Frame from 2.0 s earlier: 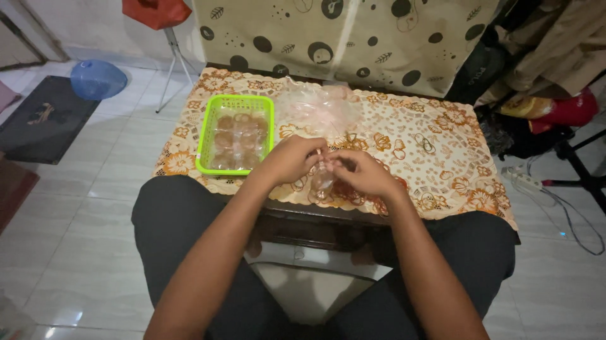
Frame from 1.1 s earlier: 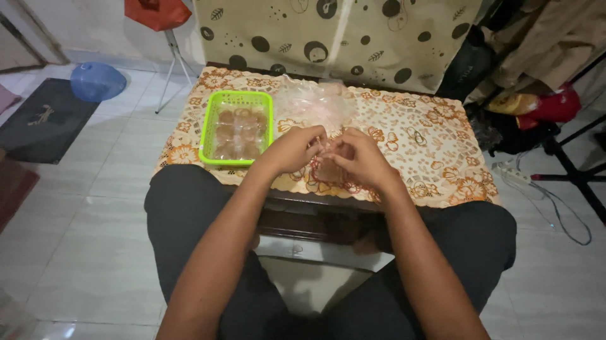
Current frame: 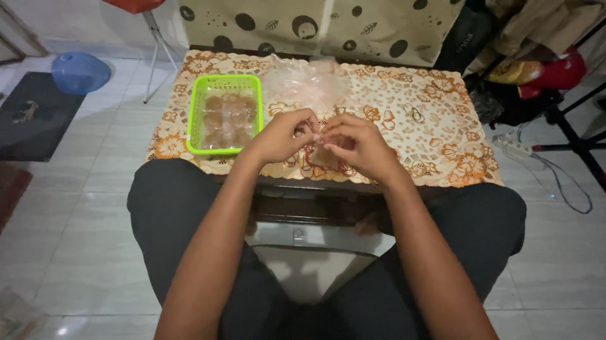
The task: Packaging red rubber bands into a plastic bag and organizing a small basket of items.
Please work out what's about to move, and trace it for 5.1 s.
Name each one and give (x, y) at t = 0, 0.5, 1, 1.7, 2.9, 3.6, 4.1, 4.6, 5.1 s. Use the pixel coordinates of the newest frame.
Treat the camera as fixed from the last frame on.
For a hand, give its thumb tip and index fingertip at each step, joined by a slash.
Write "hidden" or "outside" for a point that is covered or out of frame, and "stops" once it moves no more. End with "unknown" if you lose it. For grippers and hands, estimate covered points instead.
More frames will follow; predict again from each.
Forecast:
small clear plastic bag of rubber bands: (324, 154) (319, 140) (318, 143) (319, 141) (314, 142) (319, 130) (318, 130) (316, 133) (318, 119)
left hand: (317, 140)/(319, 133) (310, 125)/(313, 119) (314, 124)/(317, 120) (300, 125)/(304, 112) (315, 129)/(316, 125) (309, 136)/(311, 129) (307, 143)/(308, 134) (323, 120)/(326, 117) (318, 103)/(320, 100)
right hand: (325, 150)/(322, 141) (320, 134)/(318, 122) (319, 143)/(317, 125) (324, 142)/(324, 140) (320, 143)/(312, 136) (328, 118)/(321, 113) (328, 120)/(324, 119) (322, 134)/(317, 139) (327, 127)/(322, 117)

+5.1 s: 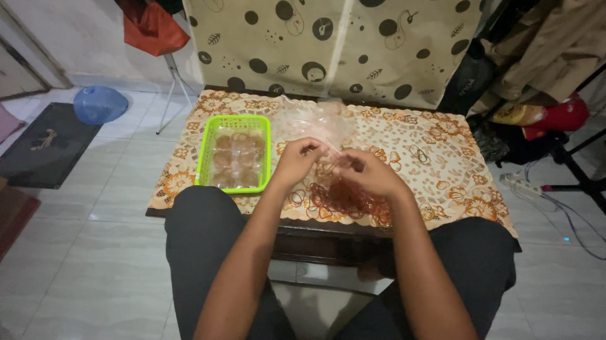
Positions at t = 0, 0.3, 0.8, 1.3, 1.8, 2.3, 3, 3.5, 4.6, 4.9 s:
small clear plastic bag of rubber bands: (327, 165) (328, 165) (323, 165) (322, 162) (322, 165) (332, 182) (328, 200) (331, 191) (328, 185) (331, 179)
left hand: (327, 150)/(329, 147) (323, 148)/(325, 143) (324, 149)/(325, 143) (319, 143)/(319, 137) (323, 146)/(324, 141) (331, 171)/(330, 163) (334, 183)/(335, 178) (329, 175)/(329, 166) (329, 167)/(330, 157) (327, 161)/(328, 154)
right hand: (336, 174)/(331, 163) (343, 158)/(339, 156) (332, 164)/(326, 165) (333, 160)/(331, 149) (333, 161)/(330, 158) (340, 179)/(335, 176) (346, 202)/(331, 198) (351, 186)/(345, 178) (344, 182)/(338, 177) (348, 175)/(340, 157)

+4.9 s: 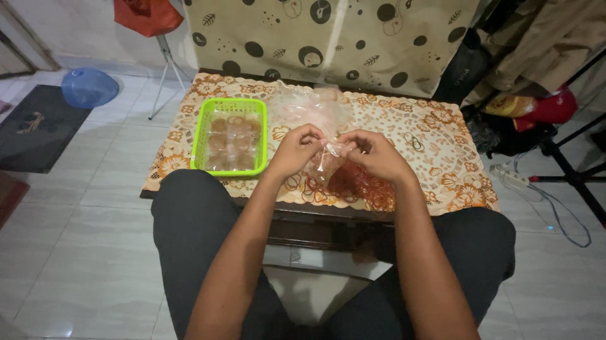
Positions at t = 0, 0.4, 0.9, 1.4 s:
right hand: (345, 158)/(337, 139) (342, 147)/(337, 143) (334, 146)/(333, 141) (332, 145)/(331, 141)

